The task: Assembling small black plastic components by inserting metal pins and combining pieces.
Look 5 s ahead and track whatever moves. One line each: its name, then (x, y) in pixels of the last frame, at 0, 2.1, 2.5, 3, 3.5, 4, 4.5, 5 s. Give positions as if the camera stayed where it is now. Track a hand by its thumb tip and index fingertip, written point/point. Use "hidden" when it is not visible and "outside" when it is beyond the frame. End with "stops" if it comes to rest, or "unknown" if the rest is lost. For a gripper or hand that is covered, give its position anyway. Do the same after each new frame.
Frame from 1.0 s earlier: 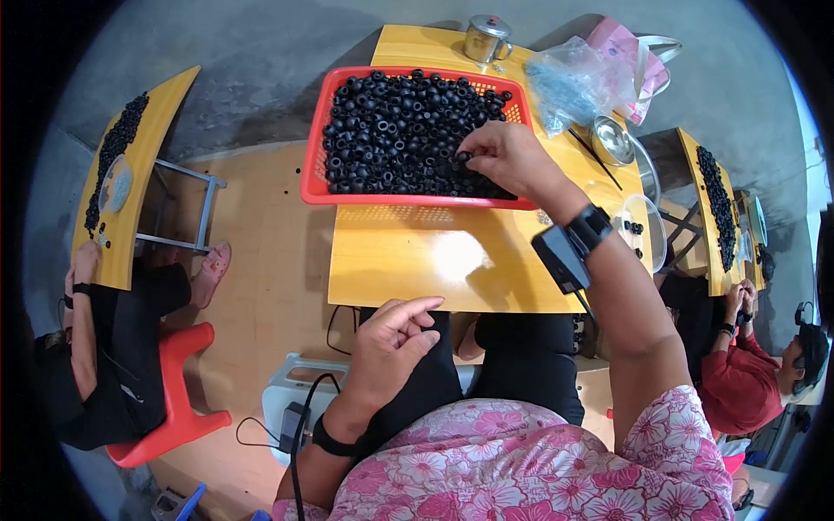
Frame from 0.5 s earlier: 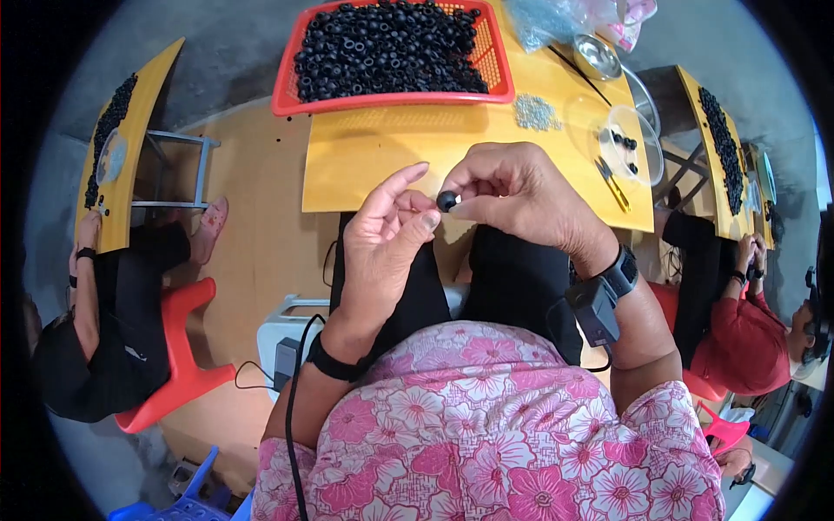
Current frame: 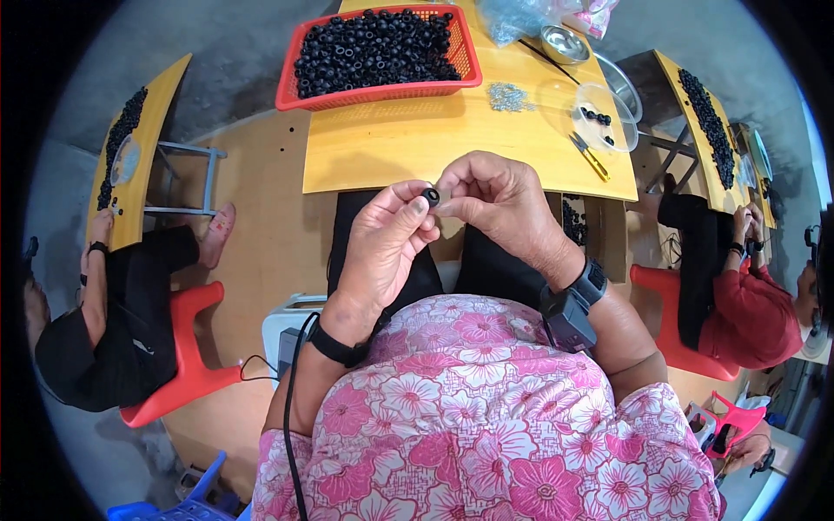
right hand: (443, 207)/(443, 194) (523, 126)/(526, 123) (526, 125)/(526, 126) (532, 123)/(533, 123) stops

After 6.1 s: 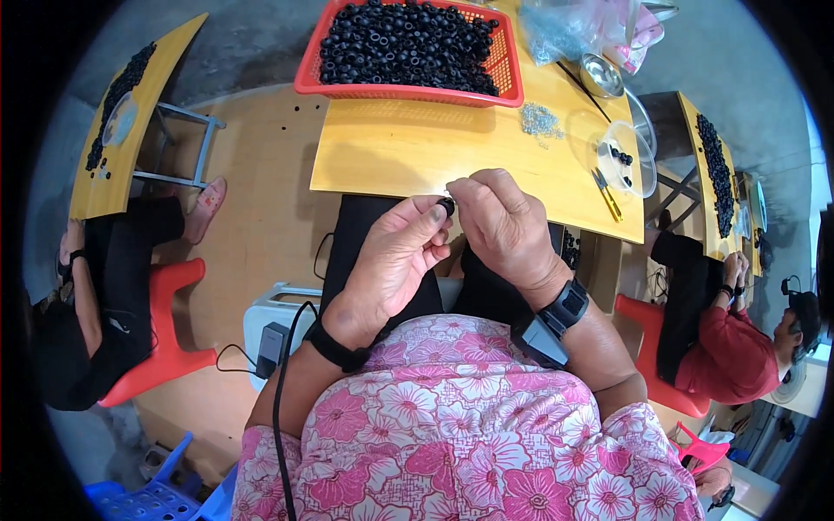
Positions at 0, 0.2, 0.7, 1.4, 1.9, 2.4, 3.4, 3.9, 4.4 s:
round black plastic shell: (446, 207) (437, 206) (437, 209) (428, 205) (422, 201) (408, 206) (442, 184) (440, 209) (455, 266)
small metal pin: (448, 191) (441, 196) (435, 200) (428, 204) (422, 200) (410, 204) hidden hidden hidden
small black plastic insert: hidden hidden hidden hidden hidden (473, 85) (454, 186) (458, 212) (482, 258)
left hand: (430, 210)/(441, 206) (425, 208)/(434, 208) (428, 211)/(437, 202) (422, 209)/(428, 202) (417, 205)/(423, 200) (404, 209)/(409, 204) (432, 185)/(441, 180) (433, 215)/(440, 201) (441, 276)/(455, 258)
right hand: (465, 207)/(461, 188) (462, 215)/(455, 196) (453, 210)/(442, 195) (487, 90)/(477, 86) (476, 88)/(470, 88) (482, 95)/(479, 89) (460, 199)/(456, 183) (462, 220)/(460, 209) (489, 270)/(479, 253)

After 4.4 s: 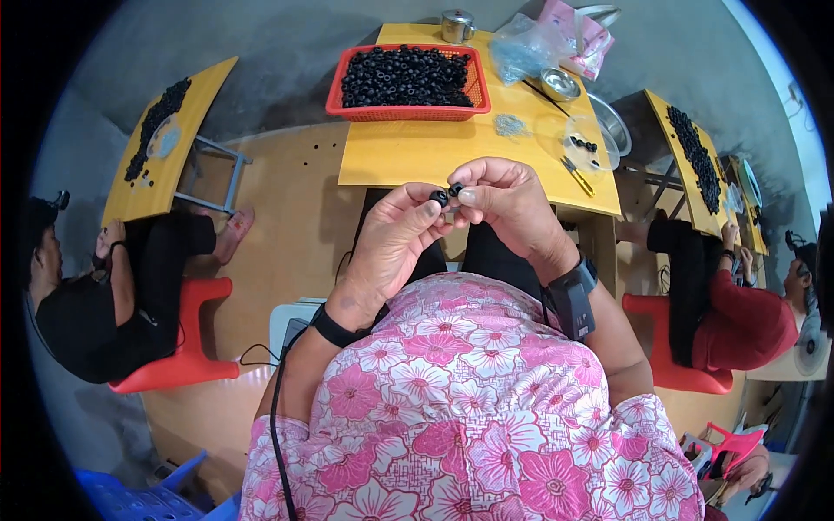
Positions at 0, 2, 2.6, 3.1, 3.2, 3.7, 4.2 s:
round black plastic shell: (439, 198) (431, 207) stops
small black plastic insert: (456, 189) (443, 199) (440, 203) stops
left hand: (429, 204)/(439, 194) (428, 215)/(430, 203) stops
right hand: (462, 196)/(454, 186) (447, 204)/(443, 194) (445, 206)/(439, 198) stops

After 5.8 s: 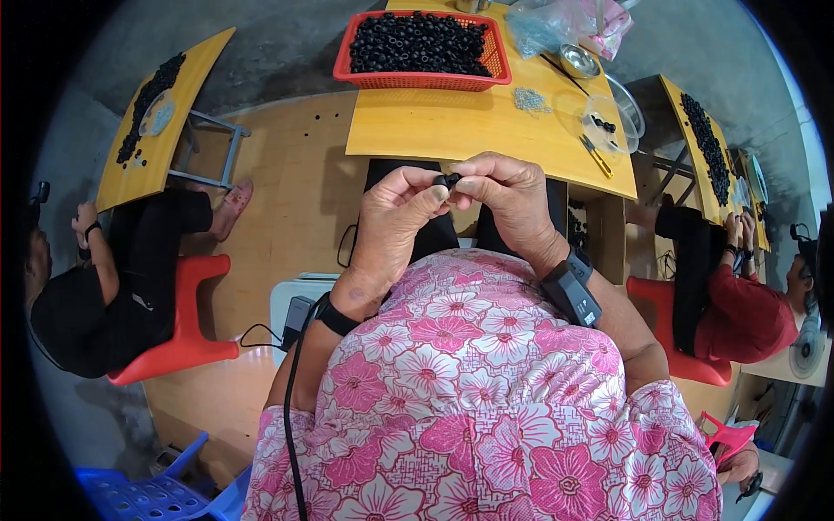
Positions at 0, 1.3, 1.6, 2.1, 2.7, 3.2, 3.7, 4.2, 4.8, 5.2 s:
left hand: (439, 189)/(442, 182) (439, 192)/(440, 184) (441, 194)/(441, 185) (440, 197)/(440, 186) (441, 195)/(440, 186) (441, 194)/(438, 183) (443, 197)/(440, 184) (437, 197)/(438, 181) (442, 202)/(441, 185) (451, 208)/(446, 178)

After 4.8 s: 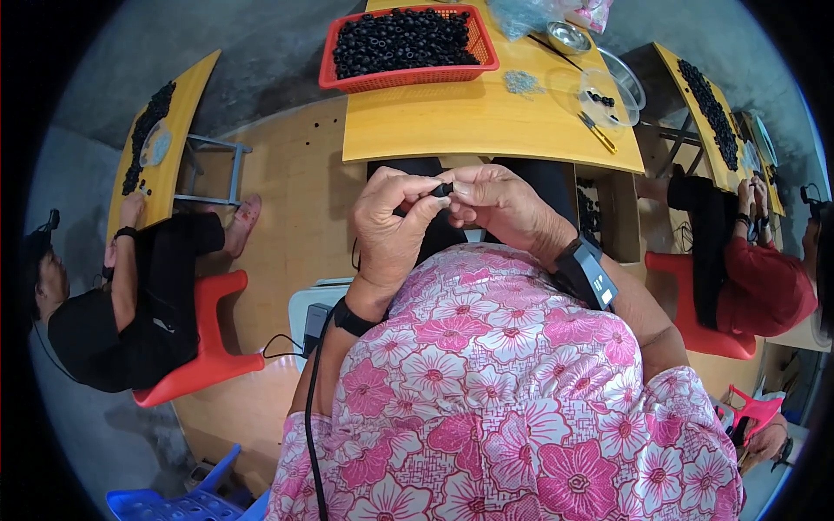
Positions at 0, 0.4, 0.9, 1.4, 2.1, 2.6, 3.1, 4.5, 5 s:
round black plastic shell: (440, 190) (444, 188) (446, 190) (447, 184) (453, 178) (447, 182) (452, 185) stops
left hand: (439, 199)/(435, 182) (449, 204)/(440, 174) (464, 205)/(449, 161) (466, 202)/(449, 156) (456, 195)/(448, 156) (448, 195)/(446, 166) (464, 194)/(456, 160) (443, 197)/(443, 180) (464, 199)/(453, 163)
right hand: (458, 185)/(434, 196) (455, 191)/(438, 199) (455, 202)/(444, 194) (453, 198)/(442, 183) (461, 184)/(448, 185) (458, 183)/(443, 187) (457, 192)/(446, 188) (460, 179)/(446, 191) (457, 196)/(445, 197)

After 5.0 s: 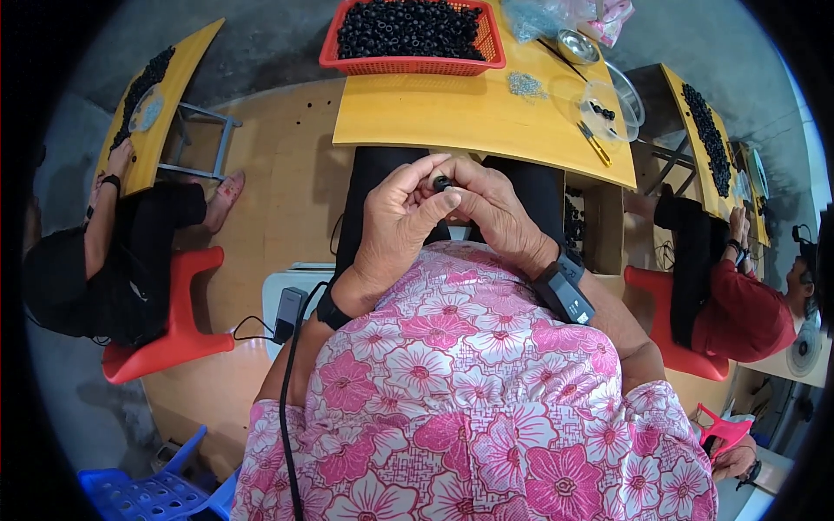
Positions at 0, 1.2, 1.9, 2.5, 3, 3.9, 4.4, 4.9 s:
left hand: (455, 195)/(447, 157) (438, 190)/(437, 178) (433, 192)/(432, 181) (431, 191)/(431, 178) (430, 192)/(431, 177) (431, 188)/(430, 173) stops
right hand: (449, 190)/(436, 190) (453, 167)/(440, 167) (448, 176)/(435, 172) (445, 175)/(434, 167) (445, 177)/(432, 170) (451, 167)/(437, 164) stops

